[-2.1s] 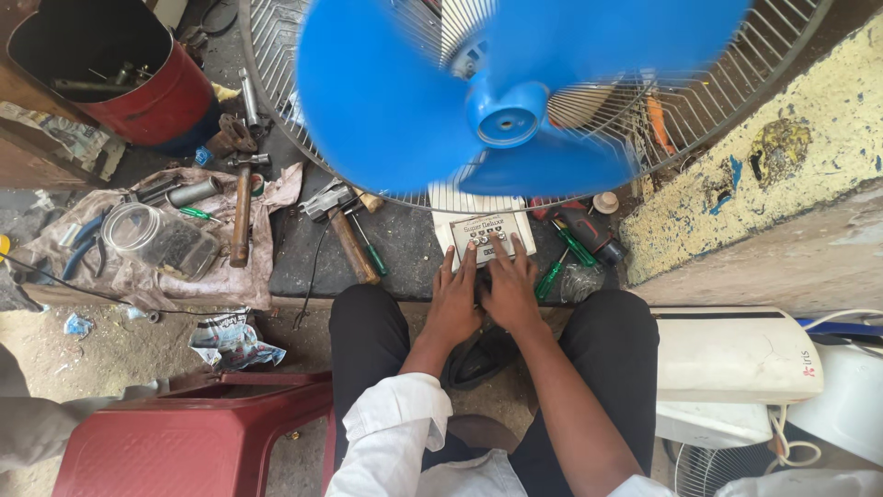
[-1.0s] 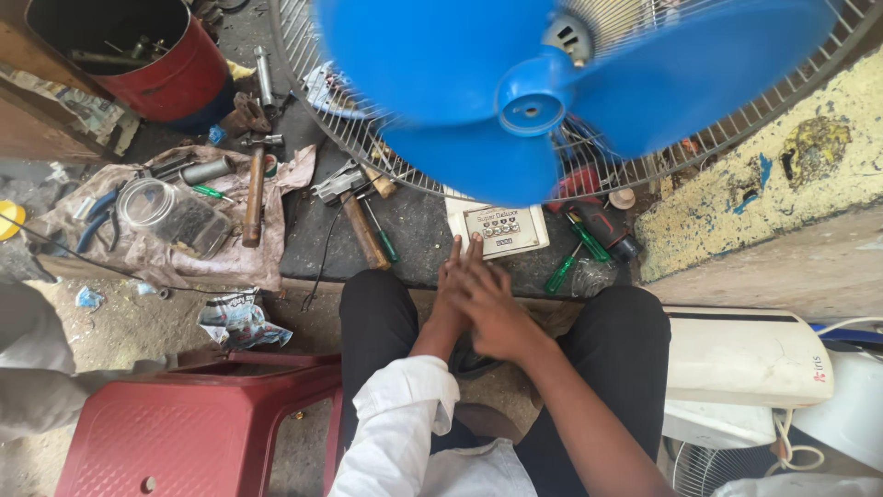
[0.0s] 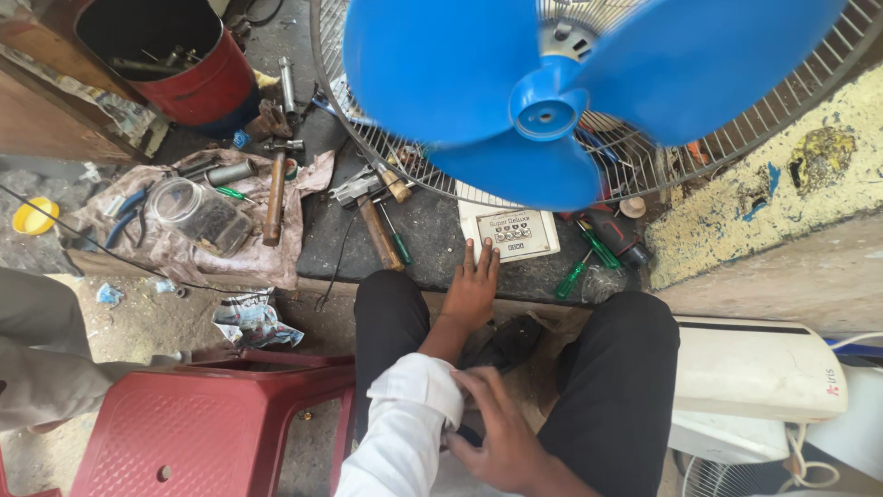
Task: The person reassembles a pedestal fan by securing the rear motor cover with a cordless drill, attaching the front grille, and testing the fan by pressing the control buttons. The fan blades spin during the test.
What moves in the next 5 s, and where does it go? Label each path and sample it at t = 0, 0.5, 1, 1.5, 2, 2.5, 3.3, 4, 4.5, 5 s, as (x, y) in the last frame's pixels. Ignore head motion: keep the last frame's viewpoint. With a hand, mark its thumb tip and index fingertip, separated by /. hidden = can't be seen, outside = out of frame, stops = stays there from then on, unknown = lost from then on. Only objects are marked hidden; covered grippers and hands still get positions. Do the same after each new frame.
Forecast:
left hand: (482, 292)/(493, 249) (480, 300)/(490, 249) (482, 298)/(491, 250) (482, 306)/(494, 255) (482, 305)/(490, 253) (501, 293)/(489, 244) outside (394, 164)/(339, 131) (494, 275)/(483, 229) (488, 277)/(480, 223)
right hand: (444, 440)/(449, 367) (459, 456)/(454, 407) (473, 473)/(466, 420) (469, 480)/(459, 451) (460, 480)/(457, 449) (623, 307)/(671, 270) (679, 123)/outside (607, 194)/(699, 172) (505, 267)/(507, 239) (503, 275)/(503, 250)

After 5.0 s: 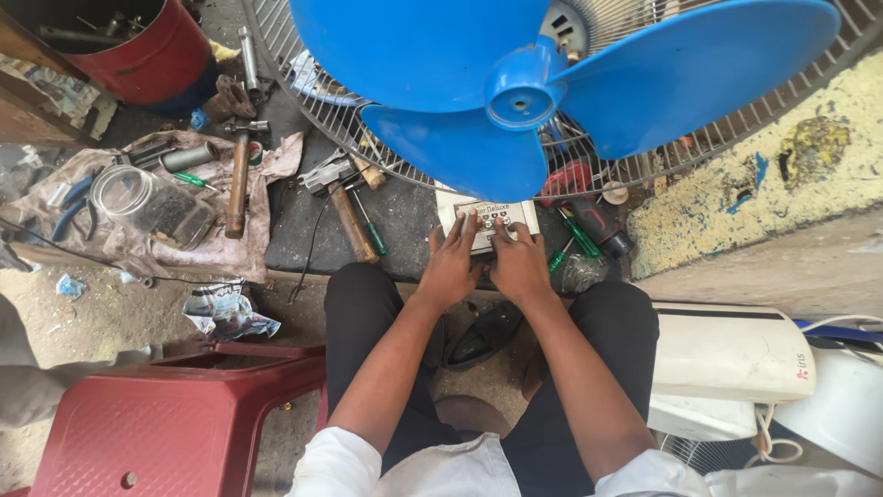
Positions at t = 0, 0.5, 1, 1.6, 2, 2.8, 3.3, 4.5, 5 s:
left hand: (481, 269)/(471, 213) (480, 267)/(474, 217) (479, 268)/(477, 218) (481, 264)/(478, 218) (472, 260)/(478, 220) (476, 275)/(482, 213) (482, 271)/(489, 217) (497, 277)/(495, 219) (493, 280)/(497, 219)
right hand: (496, 266)/(496, 240) (492, 265)/(494, 252) (488, 285)/(487, 264) (496, 256)/(506, 239) (494, 254)/(502, 229) (490, 271)/(488, 245) (488, 265)/(490, 241) (533, 197)/(601, 139) (501, 282)/(508, 261)

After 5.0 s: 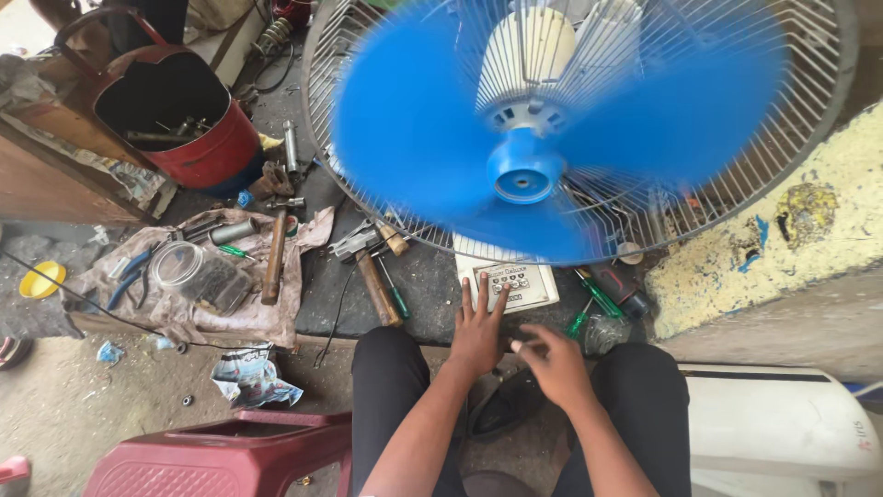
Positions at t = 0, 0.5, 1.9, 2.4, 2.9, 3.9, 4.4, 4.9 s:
round wire front fan grille with gold hub: hidden hidden (853, 452) (853, 452) outside (554, 244) (526, 214) (526, 222)
left hand: (504, 345)/(506, 285) (498, 345)/(507, 287) (427, 280)/(428, 244) (513, 317)/(508, 290) (734, 458)/(724, 462) (273, 258)/(311, 240) (246, 207)/(280, 184) (276, 162)/(303, 181)
right hand: (512, 347)/(518, 326) (507, 344)/(514, 325) (499, 345)/(508, 324) (542, 323)/(544, 311) (657, 351)/(622, 333) (779, 371)/(734, 310) (799, 307)/(770, 273) (836, 271)/(789, 265)

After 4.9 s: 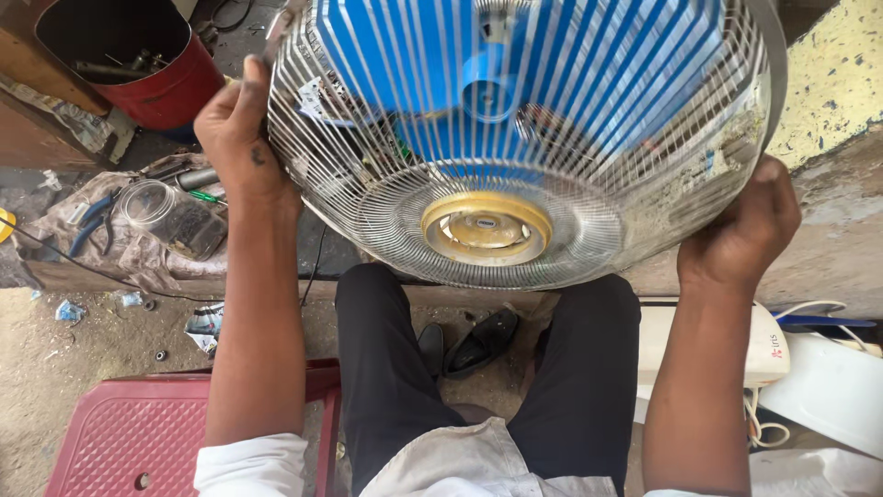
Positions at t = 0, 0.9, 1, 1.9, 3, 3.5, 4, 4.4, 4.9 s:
round wire front fan grille with gold hub: (499, 152) (516, 99) (517, 95) (520, 96) (497, 89) (505, 89) (503, 78) (500, 73) (495, 85)
left hand: (244, 66)/(274, 91) outside outside outside outside unknown
right hand: (775, 169)/(736, 172) (798, 65)/(764, 108) (799, 56)/(762, 97) (803, 41)/(780, 67) (746, 84)/(743, 110) (760, 90)/(756, 111) (752, 89)/(751, 100) (727, 90)/(738, 97) (741, 79)/(751, 93)

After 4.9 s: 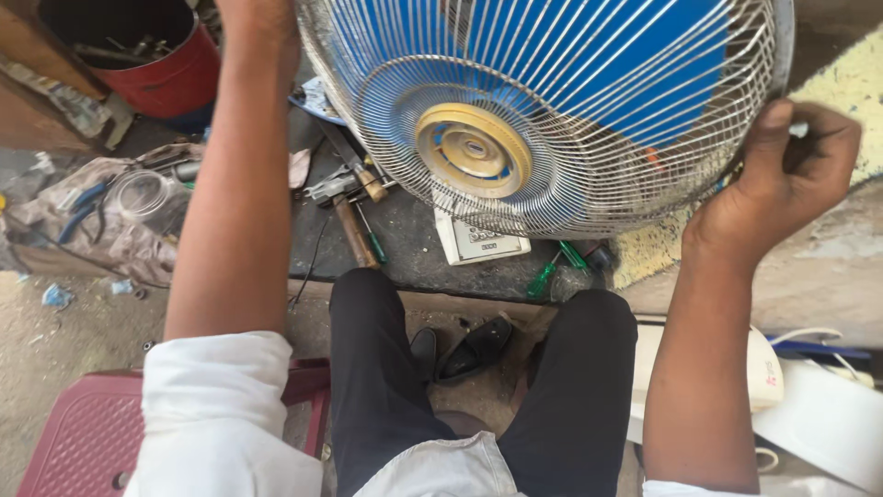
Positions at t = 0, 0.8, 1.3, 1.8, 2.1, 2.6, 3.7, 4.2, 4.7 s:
right hand: (773, 112)/(782, 125) (764, 147)/(813, 117) (754, 145)/(793, 119) (758, 144)/(790, 115) (758, 153)/(770, 122) (628, 194)/(783, 121) (628, 196)/(779, 131) (628, 199)/(773, 137) (629, 210)/(772, 152)

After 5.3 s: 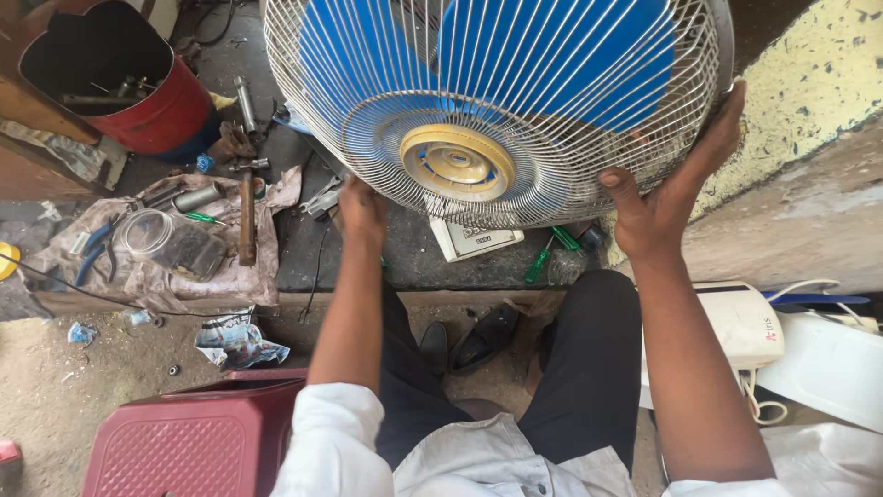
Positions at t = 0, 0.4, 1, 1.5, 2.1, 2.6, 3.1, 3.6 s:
left hand: (359, 171)/(370, 159) (416, 190)/(417, 181) (414, 184)/(421, 181) (428, 197)/(432, 190) (443, 221)/(440, 193) (444, 201)/(442, 185) (444, 202)/(443, 196) (444, 199)/(444, 197)
right hand: (609, 185)/(735, 109) (608, 185)/(734, 113) (605, 186)/(727, 116) (603, 188)/(726, 118) (604, 186)/(726, 116) (602, 187)/(726, 118) stops

